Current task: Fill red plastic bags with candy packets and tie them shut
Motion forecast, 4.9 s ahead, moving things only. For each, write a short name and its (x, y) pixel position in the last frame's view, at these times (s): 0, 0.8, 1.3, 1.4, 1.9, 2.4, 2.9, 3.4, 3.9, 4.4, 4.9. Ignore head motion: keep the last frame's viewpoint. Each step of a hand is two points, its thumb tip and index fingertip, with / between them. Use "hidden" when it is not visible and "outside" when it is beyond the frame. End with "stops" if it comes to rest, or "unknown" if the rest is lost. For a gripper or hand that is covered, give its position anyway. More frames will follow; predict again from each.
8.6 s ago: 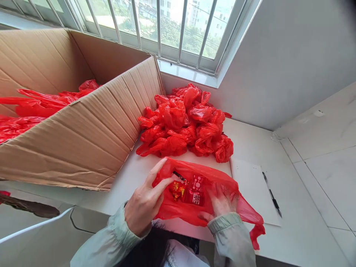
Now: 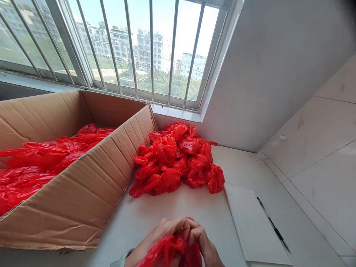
red plastic bag: (171, 252) (176, 264) (180, 233) (183, 230) (184, 235) (180, 240) (182, 238) (183, 254) (180, 260) (186, 254) (187, 249)
left hand: (184, 256)/(181, 246) (189, 247)/(196, 249) (160, 224)/(163, 229) (157, 226)/(154, 241) (166, 220)/(166, 228) (167, 217)/(162, 251) (188, 247)/(187, 226) (185, 230)/(180, 242) (184, 223)/(179, 236) (185, 234)/(192, 233) (187, 230)/(193, 232)

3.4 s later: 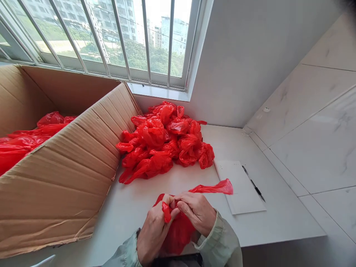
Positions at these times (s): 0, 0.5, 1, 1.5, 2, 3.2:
left hand: (177, 206)/(174, 217) (176, 201)/(173, 212) (178, 210)/(184, 207) (180, 206)/(185, 206) (177, 209)/(182, 197) (179, 210)/(177, 215)
right hand: (179, 202)/(168, 204) (177, 215)/(178, 216) (184, 203)/(190, 215) (184, 206)/(185, 204) (184, 204)/(181, 205) (188, 203)/(184, 205)

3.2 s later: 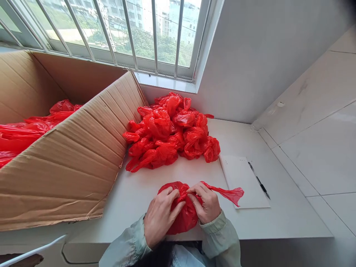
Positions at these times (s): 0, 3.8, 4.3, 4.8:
red plastic bag: (180, 208) (40, 114) stops
red plastic bag: (211, 149) (211, 149) (211, 149) (208, 157)

